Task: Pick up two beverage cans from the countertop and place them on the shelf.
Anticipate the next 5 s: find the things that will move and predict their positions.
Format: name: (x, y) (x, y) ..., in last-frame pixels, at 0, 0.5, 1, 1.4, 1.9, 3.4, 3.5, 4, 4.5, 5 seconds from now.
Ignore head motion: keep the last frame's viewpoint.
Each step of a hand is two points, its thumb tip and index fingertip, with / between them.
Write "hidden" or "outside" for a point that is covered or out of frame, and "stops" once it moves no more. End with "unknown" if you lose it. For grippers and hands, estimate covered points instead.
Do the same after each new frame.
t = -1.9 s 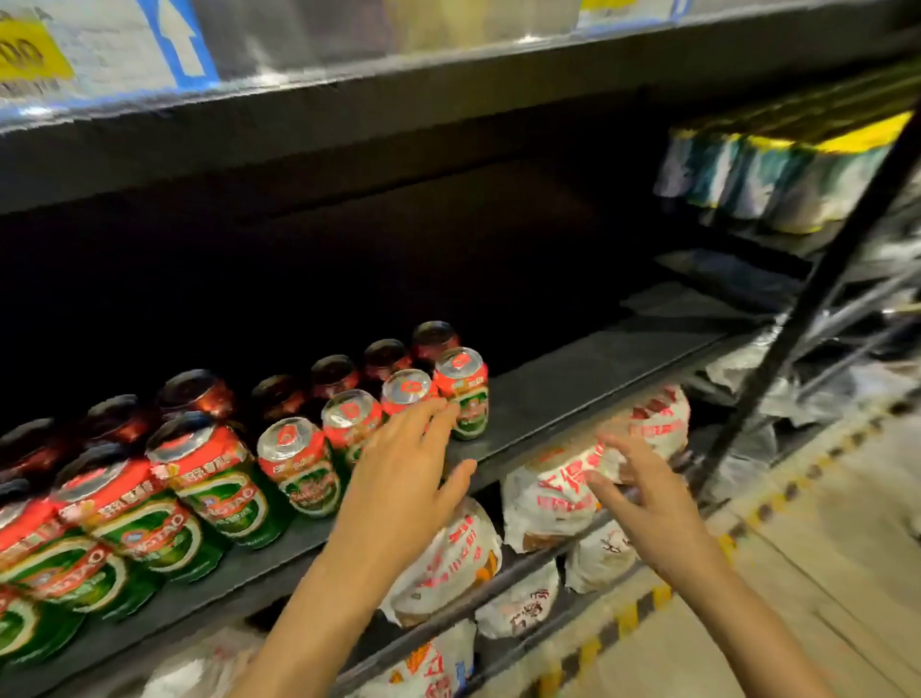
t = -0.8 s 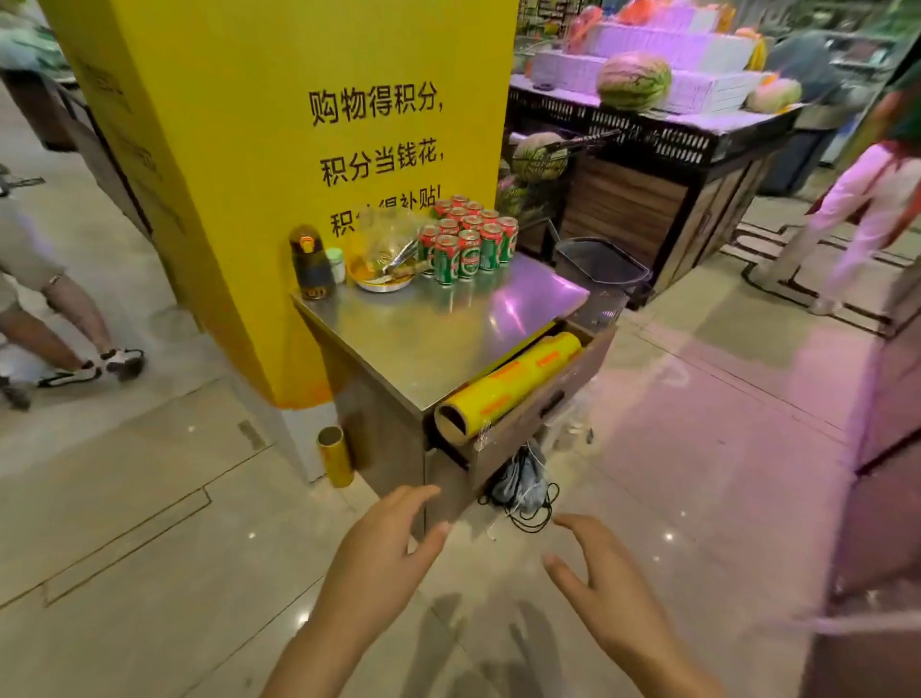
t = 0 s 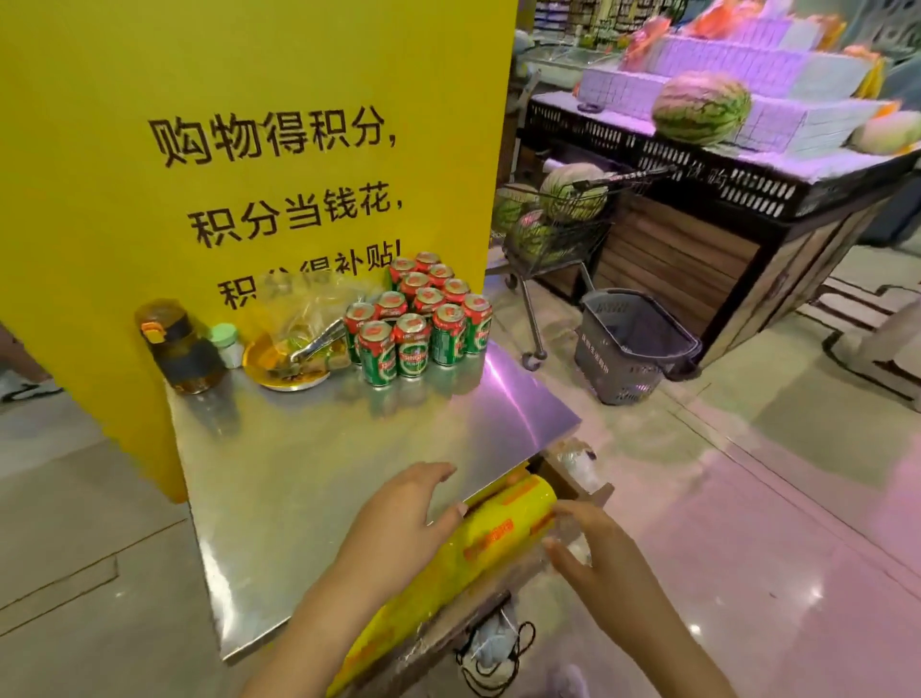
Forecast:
red and green Tsingtao beer can: (377, 354) (377, 354) (380, 350) (381, 359) (387, 381) outside outside hidden hidden hidden
red and green Tsingtao beer can: (412, 345) (412, 345) (413, 342) (415, 347) (423, 364) (404, 563) (363, 660) hidden hidden hidden
left hand: (463, 495)/(456, 455) (426, 405)/(402, 391) (391, 346)/(364, 327) (390, 352)/(364, 328) (401, 369)/(371, 349) outside outside unknown
right hand: (537, 535)/(538, 499) (482, 384)/(473, 366) (402, 352)/(424, 314) (400, 347)/(422, 321) (404, 364)/(423, 339) (434, 601)/(379, 544) outside/(315, 655) unknown

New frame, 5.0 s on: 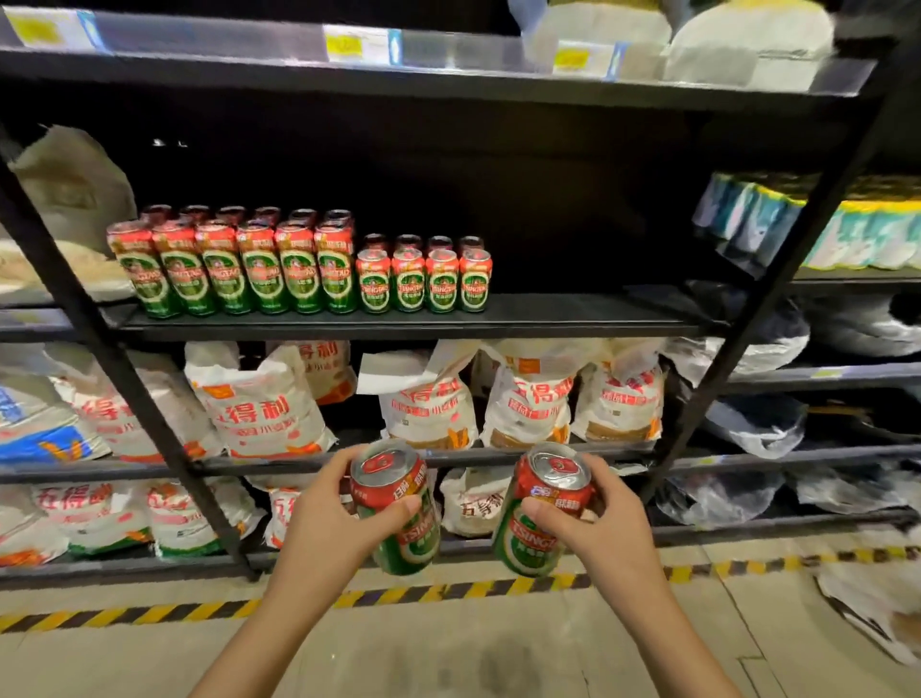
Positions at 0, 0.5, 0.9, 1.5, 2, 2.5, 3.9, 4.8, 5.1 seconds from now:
red and green Tsingtao beer can: (396, 507) (491, 312) (508, 266) (524, 245) (515, 256) (511, 257) stops
red and green Tsingtao beer can: (541, 509) (556, 324) (558, 283) (555, 261) (542, 266) (537, 263) stops
left hand: (415, 501)/(391, 453) (503, 318)/(487, 291) (519, 274)/(505, 250) (533, 247)/(523, 232) (519, 260)/(516, 242) (508, 262)/(510, 247) (510, 259)/(505, 240) (516, 246)/(511, 225) (600, 286)/(611, 274)
right hand: (520, 506)/(549, 455) (542, 326)/(561, 304) (548, 285)/(559, 268) (548, 259)/(556, 249) (534, 266)/(544, 245) (526, 264)/(536, 245) (522, 290)/(533, 270) (546, 280)/(564, 265) (609, 346)/(627, 333)

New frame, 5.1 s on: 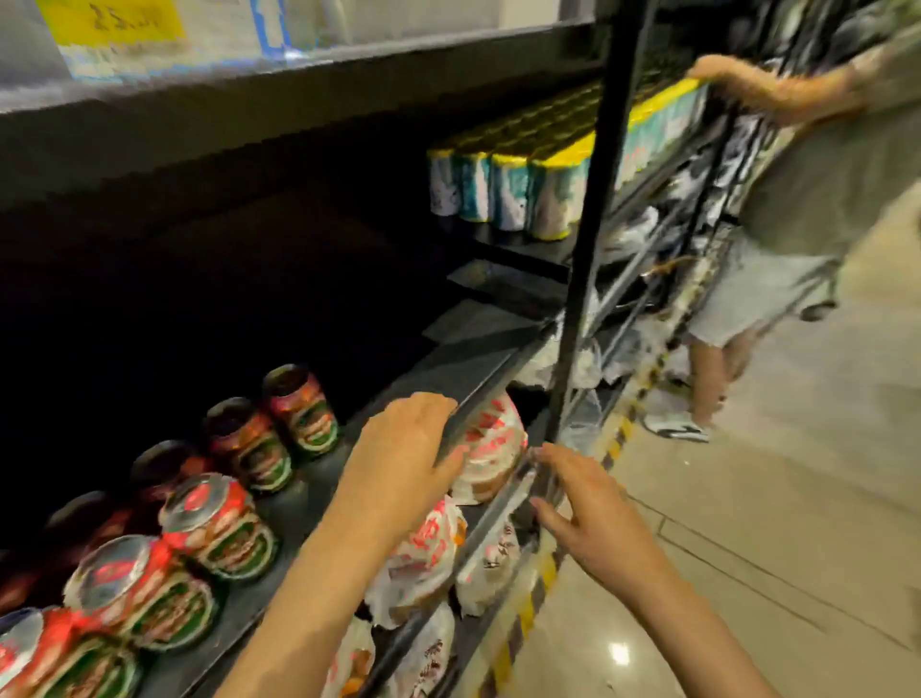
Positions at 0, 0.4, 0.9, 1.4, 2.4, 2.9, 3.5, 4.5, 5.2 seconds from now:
left hand: (473, 435)/(460, 393) outside unknown
right hand: (530, 497)/(529, 453) outside unknown

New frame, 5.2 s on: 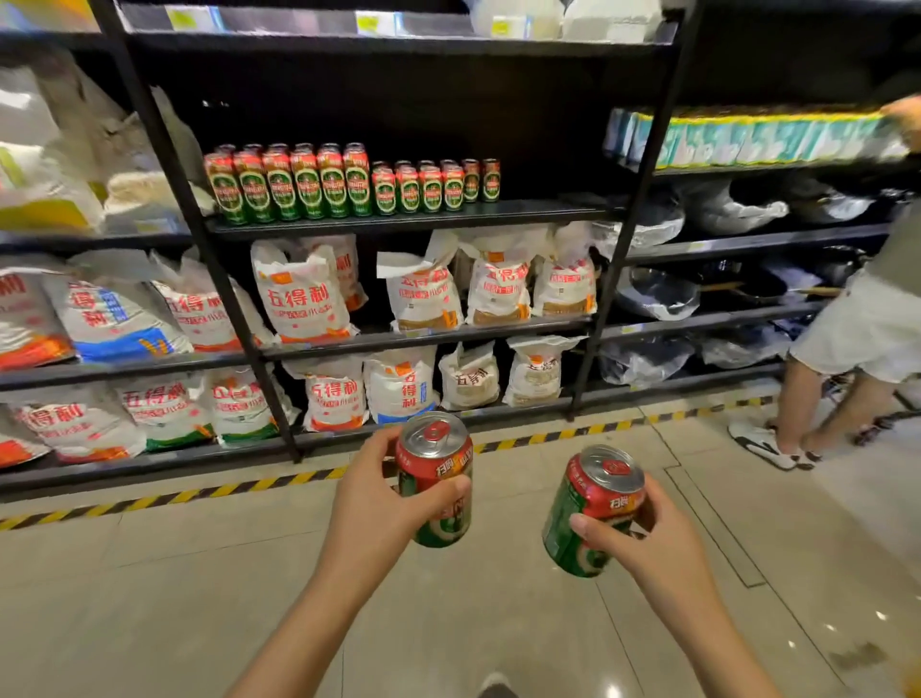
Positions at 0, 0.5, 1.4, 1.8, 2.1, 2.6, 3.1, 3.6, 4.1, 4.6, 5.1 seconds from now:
red and green Tsingtao beer can: (436, 479) (443, 310) (484, 197) (485, 187) (485, 190) (485, 185) (485, 194) (477, 191) stops
red and green Tsingtao beer can: (593, 509) (533, 297) (522, 196) (512, 186) (508, 185) (506, 187) (506, 178) (499, 181) stops
left hand: (464, 480)/(421, 421) (463, 293)/(436, 272) (498, 183)/(482, 174) (500, 176)/(485, 164) (499, 181)/(486, 169) (496, 180)/(491, 160) (498, 174)/(482, 171) (487, 177)/(470, 172) (489, 170)/(480, 164) (485, 173)/(476, 162) (483, 163)/(475, 156)
right hand: (568, 526)/(597, 473) (518, 299)/(533, 272) (513, 197)/(521, 185) (505, 187)/(510, 176) (501, 187)/(505, 174) (498, 189)/(504, 175) (502, 173)/(501, 164) (494, 175)/(498, 168) (500, 184)/(500, 177) (495, 204)/(502, 185) (498, 196)/(503, 180)

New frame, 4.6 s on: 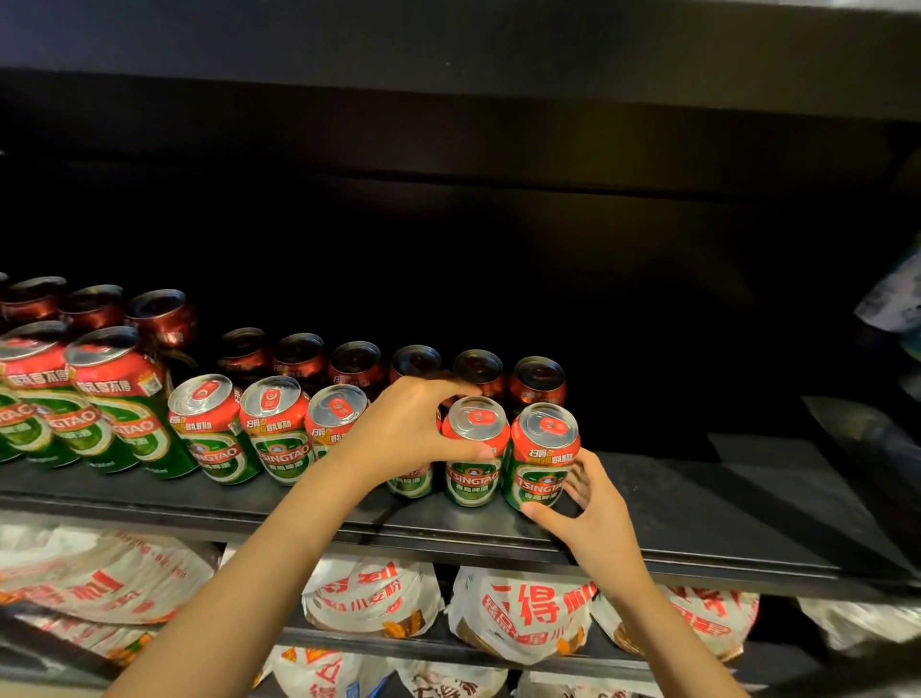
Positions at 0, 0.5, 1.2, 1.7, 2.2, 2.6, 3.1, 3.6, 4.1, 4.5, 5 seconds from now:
left hand: (496, 449)/(485, 385) (492, 423)/(481, 374) unknown

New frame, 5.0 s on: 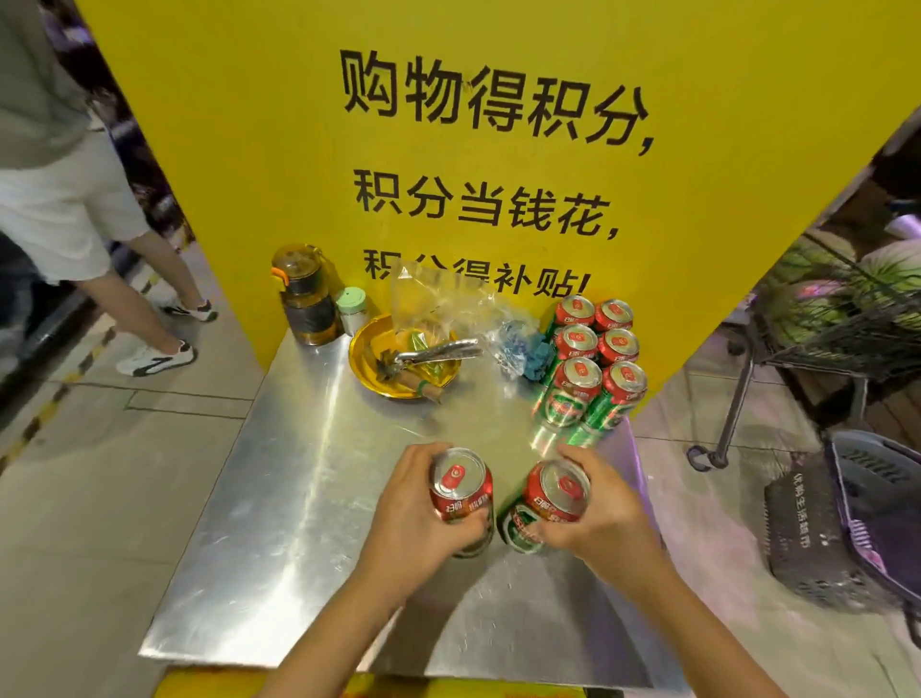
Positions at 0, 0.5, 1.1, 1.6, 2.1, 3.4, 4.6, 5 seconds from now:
red and green Tsingtao beer can: (462, 499) outside hidden hidden hidden outside outside outside
red and green Tsingtao beer can: (545, 504) outside hidden hidden hidden outside outside outside
left hand: (489, 518)/(462, 451) outside unknown
right hand: (526, 538)/(546, 454) outside/(383, 662) unknown

